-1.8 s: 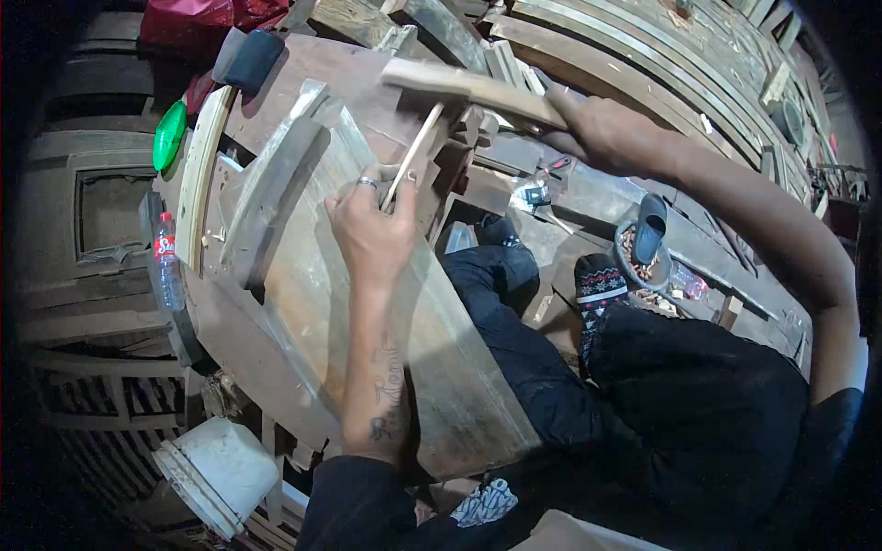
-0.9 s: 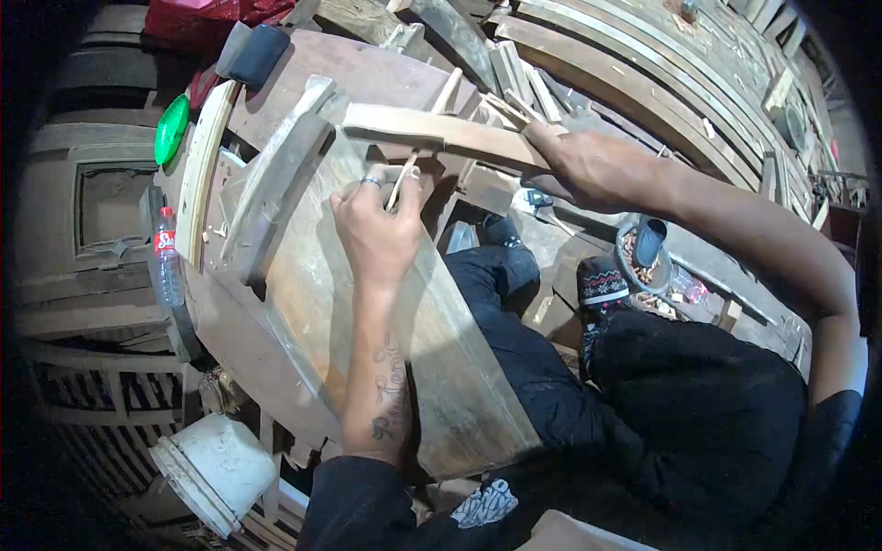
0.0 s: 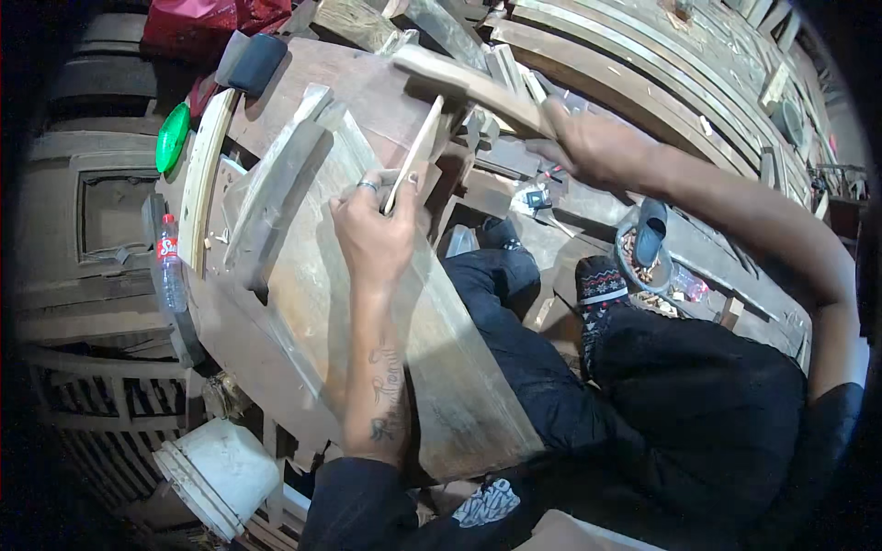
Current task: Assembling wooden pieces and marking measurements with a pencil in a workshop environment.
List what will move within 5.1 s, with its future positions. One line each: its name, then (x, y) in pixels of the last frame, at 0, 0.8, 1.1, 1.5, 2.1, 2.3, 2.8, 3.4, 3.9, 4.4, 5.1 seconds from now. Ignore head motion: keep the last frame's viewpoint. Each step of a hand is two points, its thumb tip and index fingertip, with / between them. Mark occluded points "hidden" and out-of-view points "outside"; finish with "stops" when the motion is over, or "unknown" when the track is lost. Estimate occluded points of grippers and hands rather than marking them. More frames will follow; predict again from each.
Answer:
long wooden sanding stick: (475, 88) (443, 154) (424, 157) (450, 123) (443, 151) (482, 83) (436, 151) (452, 124) (467, 98) stops
left hand: (410, 177)/(400, 180) (410, 186)/(394, 183) (401, 182)/(380, 180) (404, 182)/(391, 179) (406, 185)/(395, 178) (412, 180)/(399, 176) (402, 184)/(392, 182) (405, 178)/(396, 177) (407, 177)/(396, 176) (410, 181)/(401, 183) (410, 178)/(395, 175)
right hand: (536, 150)/(554, 125) (540, 188)/(550, 155) (516, 189)/(527, 157) (531, 164)/(542, 130) (533, 187)/(543, 152) (537, 138)/(558, 114) (524, 190)/(537, 153) (527, 171)/(543, 141) (538, 148)/(556, 118) (529, 155)/(551, 134) (530, 162)/(552, 138)

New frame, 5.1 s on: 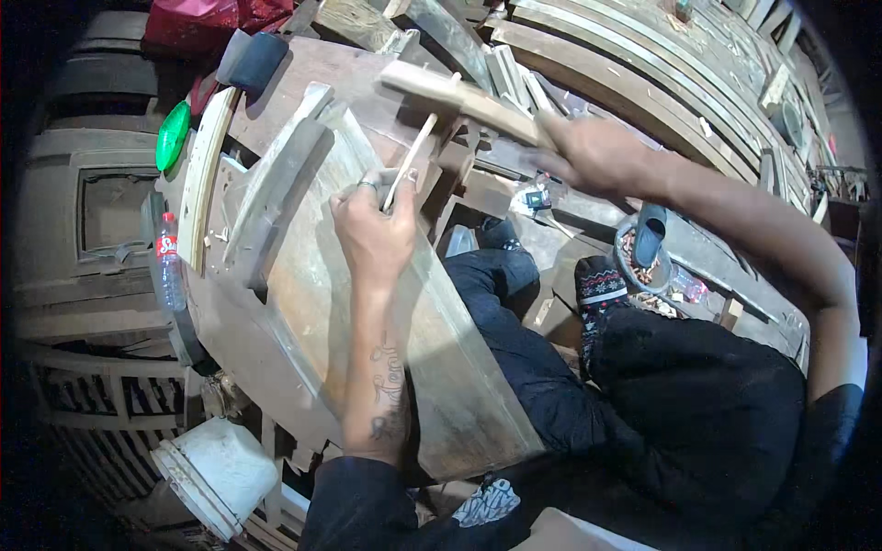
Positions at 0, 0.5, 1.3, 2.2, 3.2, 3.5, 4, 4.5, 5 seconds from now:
long wooden sanding stick: (466, 101) (433, 150) (449, 138) (472, 90) (478, 71) (497, 69) (462, 105) (466, 82) (436, 144)
left hand: (410, 176)/(395, 173) (395, 177)/(377, 173) (406, 179)/(392, 175) (409, 174)/(406, 178) (407, 173)/(400, 178) stops
right hand: (530, 160)/(553, 136) (524, 186)/(539, 148) (539, 173)/(550, 139) (532, 152)/(554, 124) (536, 122)/(553, 96) (556, 123)/(578, 98) (542, 150)/(559, 121) (520, 142)/(546, 119) (524, 189)/(542, 150)

